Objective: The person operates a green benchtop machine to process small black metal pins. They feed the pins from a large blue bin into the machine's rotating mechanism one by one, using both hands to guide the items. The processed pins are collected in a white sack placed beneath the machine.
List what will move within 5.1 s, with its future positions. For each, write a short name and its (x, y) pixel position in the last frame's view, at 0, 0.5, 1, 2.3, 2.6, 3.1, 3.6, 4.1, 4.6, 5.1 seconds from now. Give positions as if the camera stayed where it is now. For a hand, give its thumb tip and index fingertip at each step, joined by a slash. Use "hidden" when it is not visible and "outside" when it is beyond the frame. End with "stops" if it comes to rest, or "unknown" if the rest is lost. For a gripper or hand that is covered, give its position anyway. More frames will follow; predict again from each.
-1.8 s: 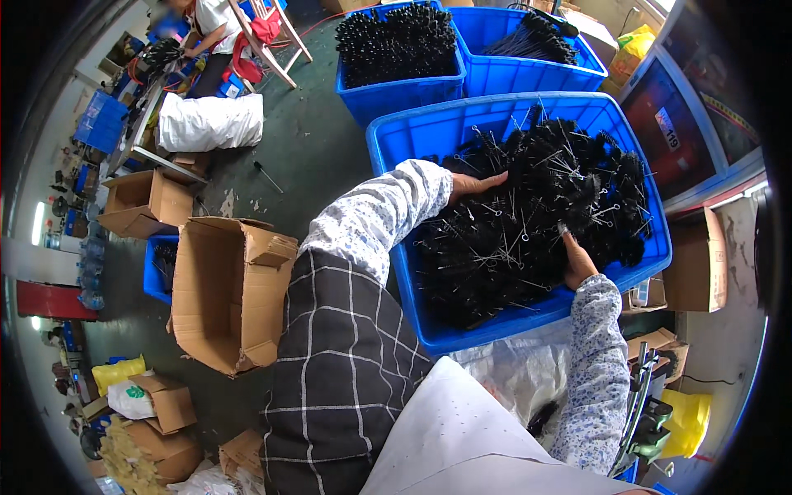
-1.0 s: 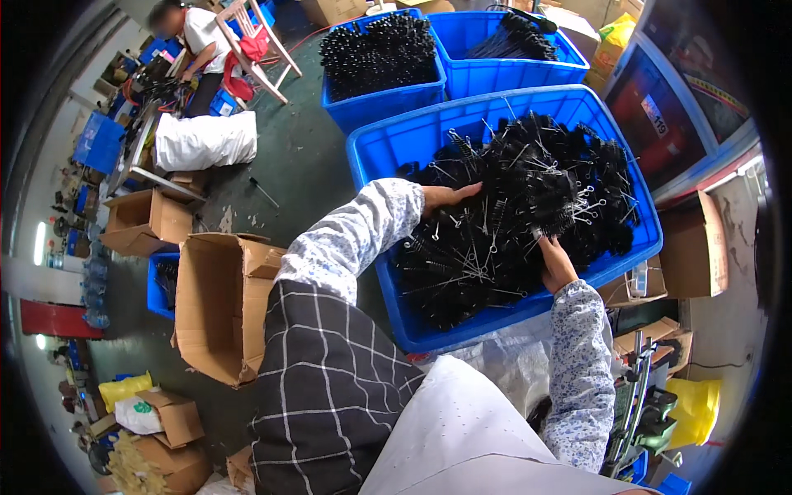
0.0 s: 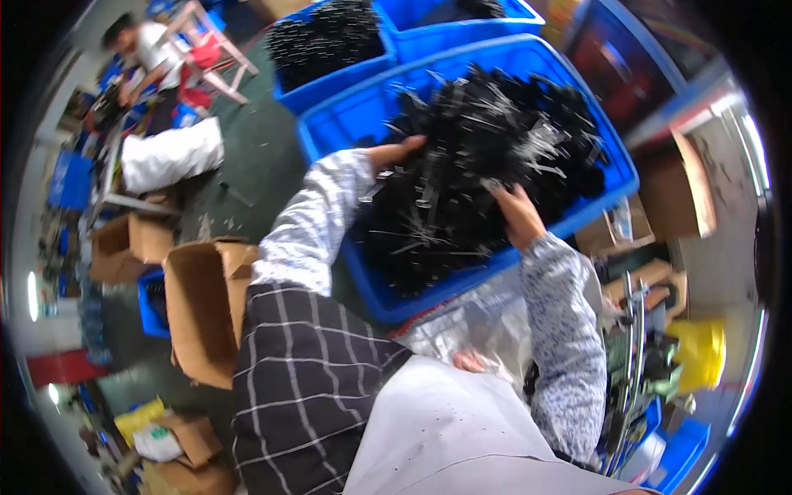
bunch of black wire brushes: (468, 155) (468, 146) (469, 137) (491, 167) (512, 204) (592, 358) (587, 410) (540, 415) (546, 405) (554, 415)
right hand: (489, 186)/(492, 183) (491, 176)/(490, 173) (501, 178)/(501, 163) (537, 135)/(535, 116) (568, 163)/(554, 127) (641, 332)/(642, 279) (540, 441)/(569, 433) (526, 455)/(527, 435) (531, 452)/(533, 432) (513, 494)/(513, 484)

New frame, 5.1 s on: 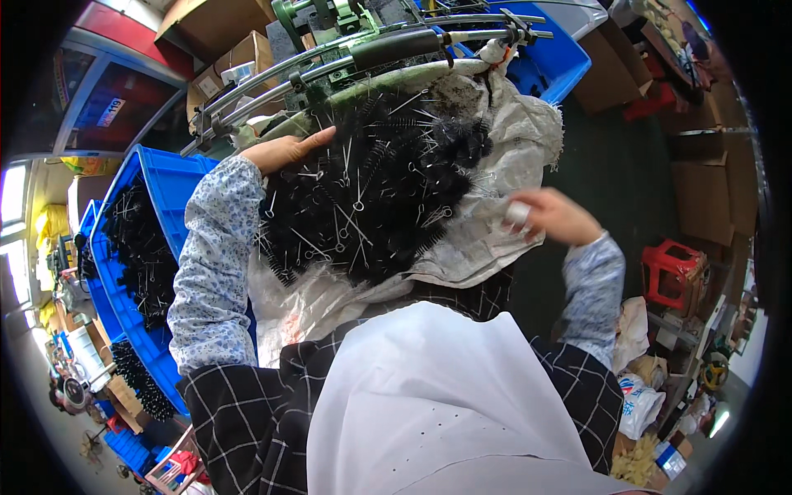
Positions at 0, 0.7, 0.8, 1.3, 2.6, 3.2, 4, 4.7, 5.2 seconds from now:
left hand: (330, 132)/(315, 155) (346, 171)/(316, 196) (338, 162)/(302, 164) (295, 120)/(298, 124) (373, 177)/(360, 126) (349, 164)/(355, 120) (419, 207)/(435, 188) (189, 411)/(175, 402) (220, 477)/(207, 470)
right hand: (512, 214)/(501, 207) (351, 124)/(350, 131) (356, 121)/(353, 123) (381, 86)/(377, 84) (441, 67)/(415, 63) (531, 59)/(494, 41) (567, 78)/(522, 42) (466, 123)/(457, 100) (460, 108)/(449, 89)

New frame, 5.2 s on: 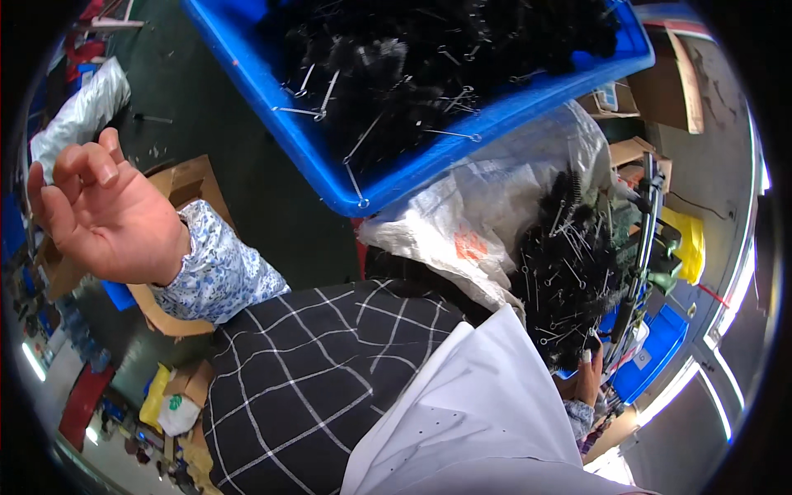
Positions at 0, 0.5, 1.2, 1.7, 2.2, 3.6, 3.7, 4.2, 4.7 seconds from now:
sliding metal carriage with black grip: (633, 347) (633, 347) (633, 347) (633, 347) (633, 347) (621, 323) (622, 325) (624, 328) (631, 335)
black wire-handled brush: hidden hidden hidden hidden (616, 302) (647, 292) stops
left hand: (51, 210)/(42, 162) (579, 268)/(614, 253) (602, 252)/(616, 265) (602, 277)/(620, 270) (629, 288)/(639, 292) (572, 330)/(583, 294) (576, 328)/(588, 296) (583, 348)/(592, 341) (591, 371)/(593, 361)
right hand: (584, 352)/(592, 335) (556, 334)/(578, 319) (554, 346)/(578, 328) (595, 348)/(606, 329) (597, 353)/(605, 331) (644, 295)/(650, 289) (644, 295)/(651, 290) (642, 291)/(653, 287) (637, 299)/(644, 298)

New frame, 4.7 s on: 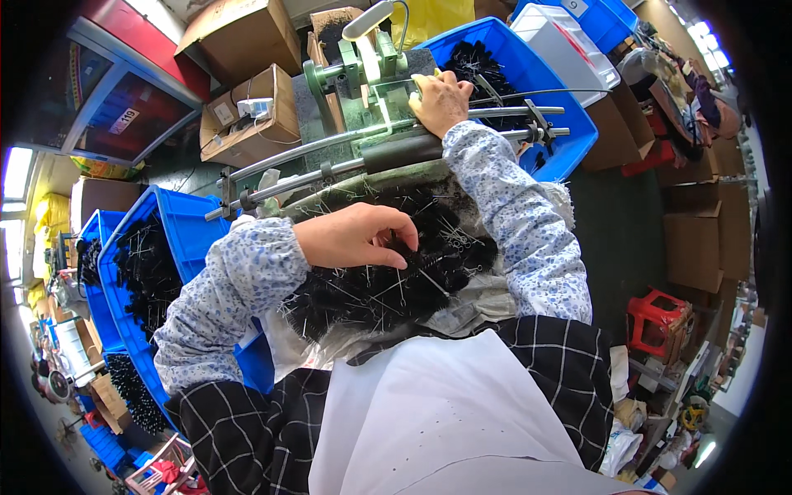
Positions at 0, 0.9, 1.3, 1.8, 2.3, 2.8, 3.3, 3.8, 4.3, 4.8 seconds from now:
sliding metal carriage with black grip: (403, 152) (424, 148) (422, 149) (420, 149) (418, 150) (419, 151) (391, 156) (427, 148) stops
black wire-handled brush: (396, 83) (428, 76) hidden hidden hidden hidden hidden hidden hidden hidden
black wire-handled brush: (396, 238) (402, 210) (396, 186) (412, 79) (405, 84) (409, 82) (384, 86) (464, 67) hidden hidden
black wire-handled brush: hidden hidden hidden hidden (334, 227) (351, 231) (361, 217) (375, 187) (415, 91) (406, 83)
left hand: (405, 268)/(410, 248) (379, 213)/(384, 188) (381, 195)/(386, 165) (300, 306)/(287, 283) (339, 254)/(352, 194) (332, 254)/(343, 223) (341, 225)/(362, 201) (354, 190)/(357, 175) (356, 203)/(375, 177) (345, 241)/(366, 229)
right hand: (411, 97)/(414, 81) (457, 68)/(452, 66) (415, 158)/(404, 150) (426, 82)/(419, 74) (417, 84)/(410, 79) (424, 93)/(428, 78) (402, 95)/(406, 91) (479, 58)/(475, 55) (421, 100)/(413, 92) (417, 85)/(410, 78)

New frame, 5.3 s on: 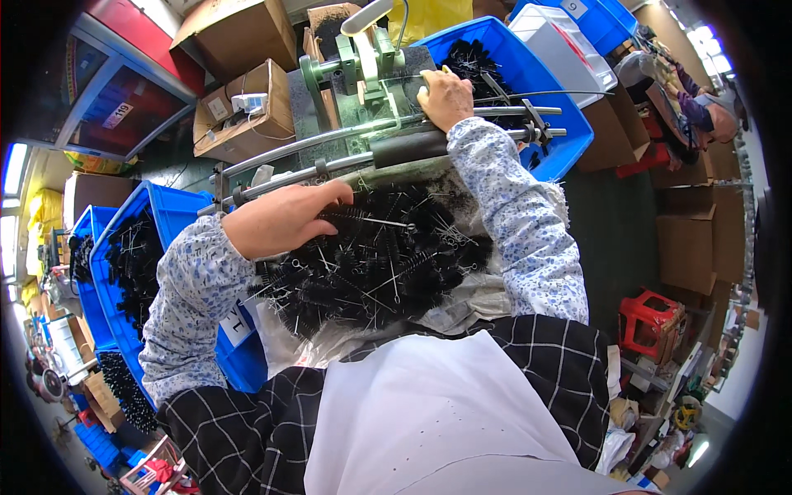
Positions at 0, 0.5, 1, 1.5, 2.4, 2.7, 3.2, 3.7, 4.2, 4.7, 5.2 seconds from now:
sliding metal carriage with black grip: (413, 148) (399, 148) (424, 145) (424, 145) (422, 145) (390, 152) (425, 144) (428, 145) (423, 146) (422, 145) (413, 148)
black wire-handled brush: (403, 78) (391, 78) (482, 58) hidden hidden hidden hidden hidden hidden hidden hidden
black wire-handled brush: (354, 217) (352, 196) (354, 161) (405, 90) (411, 76) (382, 80) (413, 76) hidden hidden hidden hidden
black wire-handled brush: hidden hidden hidden hidden (309, 228) (337, 215) (341, 191) (385, 158) (409, 77) stops
black wire-handled brush: hidden hidden hidden hidden hidden hidden hidden hidden hidden (361, 225) (333, 193)
left hand: (334, 232)/(345, 204) (338, 207)/(352, 182) (352, 176)/(358, 158) (307, 201)/(331, 167) (303, 236)/(311, 215) (323, 221)/(331, 201) (317, 193)/(340, 173) (384, 172)/(385, 150) (360, 230)/(357, 206) (355, 240)/(360, 209) (341, 214)/(348, 185)
right hand: (419, 89)/(424, 79) (411, 88)/(416, 83) (485, 56)/(489, 50) (408, 95)/(402, 90) (422, 84)/(432, 71) (400, 90)/(403, 80) (437, 78)/(437, 75) (450, 104)/(448, 90) (426, 81)/(416, 72) (418, 82)/(409, 73) (418, 89)/(422, 76)

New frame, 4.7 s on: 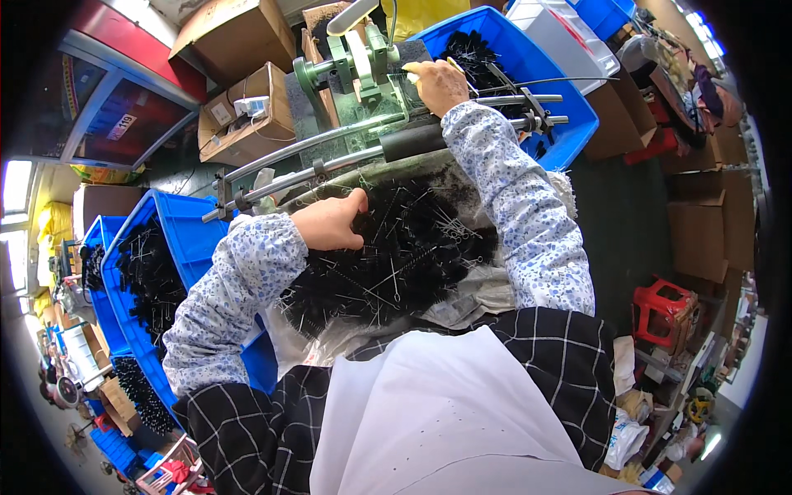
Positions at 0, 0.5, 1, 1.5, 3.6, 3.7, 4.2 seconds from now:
sliding metal carriage with black grip: (421, 140) (411, 143) (401, 144) (422, 142) stops
black wire-handled brush: (401, 74) (401, 73) (395, 74) (477, 50) hidden hidden hidden
black wire-handled brush: (364, 223) (332, 192) (316, 187) (373, 169) (423, 69) (423, 71) hidden
black wire-handled brush: hidden hidden hidden hidden (342, 165) (348, 166) (372, 115)
left hand: (358, 238)/(363, 207) (340, 213)/(346, 184) (325, 192)/(329, 174) (358, 175)/(361, 158) (334, 180)/(336, 162) (346, 177)/(347, 159) (332, 168)/(332, 138)
right hand: (416, 76)/(406, 68) (416, 84)/(419, 71) (416, 82)/(418, 76) (486, 47)/(484, 38) (438, 66)/(437, 62) (450, 58)/(448, 56) (384, 116)/(380, 100)

